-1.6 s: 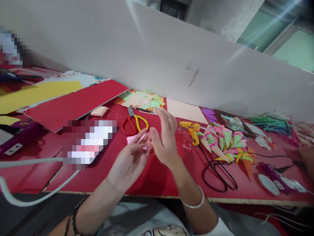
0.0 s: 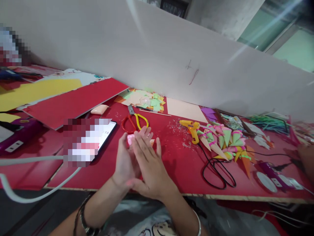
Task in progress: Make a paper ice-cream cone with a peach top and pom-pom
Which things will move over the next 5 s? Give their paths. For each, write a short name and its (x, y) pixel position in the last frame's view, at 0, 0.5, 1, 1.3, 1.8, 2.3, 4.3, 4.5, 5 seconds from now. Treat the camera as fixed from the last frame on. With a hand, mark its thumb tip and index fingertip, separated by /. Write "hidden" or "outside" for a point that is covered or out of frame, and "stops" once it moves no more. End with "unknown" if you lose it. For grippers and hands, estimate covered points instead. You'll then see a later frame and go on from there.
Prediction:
pink clay pom-pom ball: (138, 149) (133, 150) (132, 150) (131, 148) (133, 148) (134, 148) hidden (135, 157) (136, 156)
left hand: (128, 130)/(145, 124) (117, 126)/(134, 119) (119, 126)/(135, 118) (116, 125)/(133, 117) (122, 130)/(138, 122) (127, 134)/(140, 126) unknown
right hand: (121, 187)/(132, 142) (126, 190)/(134, 145) (124, 196)/(132, 149) (125, 192)/(134, 147) (125, 189)/(131, 147) (130, 176)/(133, 141) (130, 181)/(134, 147) (126, 200)/(132, 154) (126, 195)/(132, 151)

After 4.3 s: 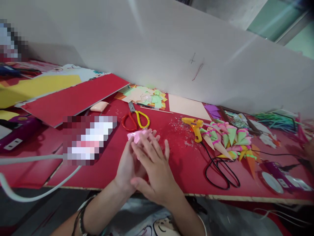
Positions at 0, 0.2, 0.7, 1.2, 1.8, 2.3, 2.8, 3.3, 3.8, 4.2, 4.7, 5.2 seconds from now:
pink clay pom-pom ball: hidden (135, 158) (136, 156) (130, 159) (132, 152) (174, 161) (205, 153) (204, 153) (203, 153) (183, 148) (174, 143) (163, 141)
green paper cone with peach top: (145, 145) (145, 145) (145, 145) (145, 145) (145, 145) (145, 145) (145, 145) (145, 145) (145, 145) (150, 144) (150, 144) (151, 158)
right hand: (129, 182)/(133, 146) (126, 202)/(131, 154) (125, 196)/(132, 150) (128, 196)/(132, 155) (133, 166)/(132, 144) (169, 145)/(163, 138) (184, 160)/(189, 148) (201, 156)/(201, 149) (205, 152)/(200, 150) (185, 150)/(183, 143) (174, 144)/(173, 140) (166, 141)/(164, 136)

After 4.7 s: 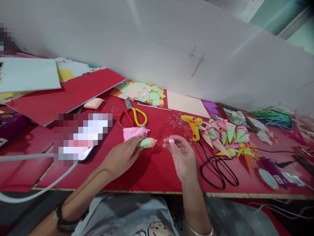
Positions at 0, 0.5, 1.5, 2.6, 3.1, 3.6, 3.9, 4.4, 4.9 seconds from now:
pink clay pom-pom ball: (171, 141) (160, 139) (166, 144) (161, 145) (154, 147) stops
green paper cone with peach top: (146, 143) (147, 157) (145, 154) (144, 153) (143, 152) (137, 155) stops
left hand: (143, 149)/(148, 139) (144, 151)/(144, 151) (147, 161)/(147, 157) (147, 159)/(148, 152) (143, 156)/(138, 152) (138, 137)/(143, 129) (137, 139)/(143, 131) (138, 138)/(142, 130) (139, 137)/(145, 129)
right hand: (172, 142)/(170, 138) (163, 139)/(161, 134) (166, 147)/(165, 138) (164, 152)/(159, 143) (167, 149)/(166, 139) (159, 136)/(153, 129) (147, 131)/(145, 130) (159, 121)/(156, 120) (158, 122)/(154, 124)

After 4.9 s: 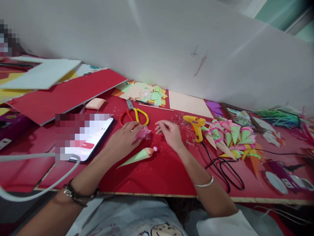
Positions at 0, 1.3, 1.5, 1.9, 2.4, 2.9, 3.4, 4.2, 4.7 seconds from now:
pink clay pom-pom ball: (156, 149) (156, 149) (155, 149) (155, 141) (150, 124) (149, 109) (148, 117) (151, 119) (152, 119)
green paper cone with peach top: (139, 156) (143, 153) (144, 154) (144, 146) (143, 144) (143, 128) (144, 137) stops
bag of pink clay: (142, 134) (131, 134) stops
left hand: (141, 138)/(147, 130) (151, 154)/(151, 141) (148, 156)/(149, 141) (149, 148)/(152, 142) (145, 136)/(149, 131) (145, 121)/(150, 125) (146, 123)/(153, 128) stops
right hand: (160, 123)/(156, 124) (161, 124)/(158, 123) (159, 125)/(161, 125) (161, 124)/(161, 123) (162, 123)/(159, 120) (163, 122)/(162, 122) (159, 126)/(155, 122) (153, 131)/(148, 127) (153, 131)/(151, 131)

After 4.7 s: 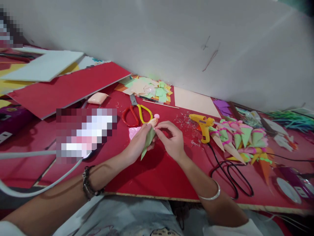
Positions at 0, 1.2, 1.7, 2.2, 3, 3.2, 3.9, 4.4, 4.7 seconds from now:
pink clay pom-pom ball: (156, 117) (158, 116) (143, 111) (144, 109) (144, 105) (145, 106) (144, 105) (153, 111) (149, 112)
green paper cone with peach top: (149, 137) (150, 132) (142, 121) (136, 138) (139, 118) (140, 119) (139, 118) (147, 129) (148, 134)
bag of pink clay: (134, 132) (134, 132) hidden hidden (146, 130) (146, 131) (147, 130) (138, 131) (138, 131)
left hand: (152, 123)/(158, 128) (152, 124)/(155, 128) (136, 121)/(144, 119) (144, 120)/(145, 121) (148, 121)/(144, 122) (149, 121)/(144, 121) (150, 121)/(144, 126) (157, 129)/(156, 132) (155, 124)/(160, 133)
right hand: (158, 130)/(156, 130) (158, 129)/(158, 128) (116, 128)/(104, 128) (123, 112)/(111, 112) (152, 130)/(149, 127) (153, 130)/(150, 129) (163, 125)/(160, 124) (167, 124)/(164, 126) (167, 125)/(164, 124)

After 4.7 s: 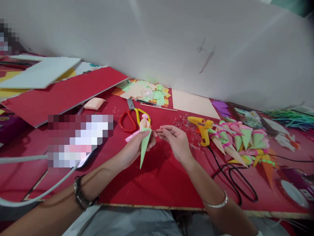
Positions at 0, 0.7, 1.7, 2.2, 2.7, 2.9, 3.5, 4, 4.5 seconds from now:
pink clay pom-pom ball: (145, 117) (149, 119) (153, 122) (152, 121) (155, 123) (156, 123) (127, 105) (141, 111) (141, 111)
green paper cone with peach top: (145, 140) (149, 139) (152, 141) (151, 141) (150, 140) (150, 140) (133, 126) (140, 128) (139, 128)
bag of pink clay: (132, 137) (132, 137) (132, 137) (132, 137) (132, 137) (132, 137) (132, 137) (148, 138) (147, 138)
left hand: (152, 129)/(157, 137) (159, 140)/(155, 142) (161, 146)/(160, 137) (160, 145)/(159, 136) (156, 146)/(159, 135) (157, 147)/(159, 134) (144, 129)/(140, 126) (149, 131)/(146, 126) (149, 132)/(147, 125)
right hand: (165, 129)/(161, 128) (166, 128)/(163, 125) (161, 134)/(158, 134) (157, 137)/(156, 136) (156, 139)/(155, 138) (156, 139)/(155, 138) (163, 132)/(158, 127) (154, 137)/(151, 138) (167, 126)/(163, 124)

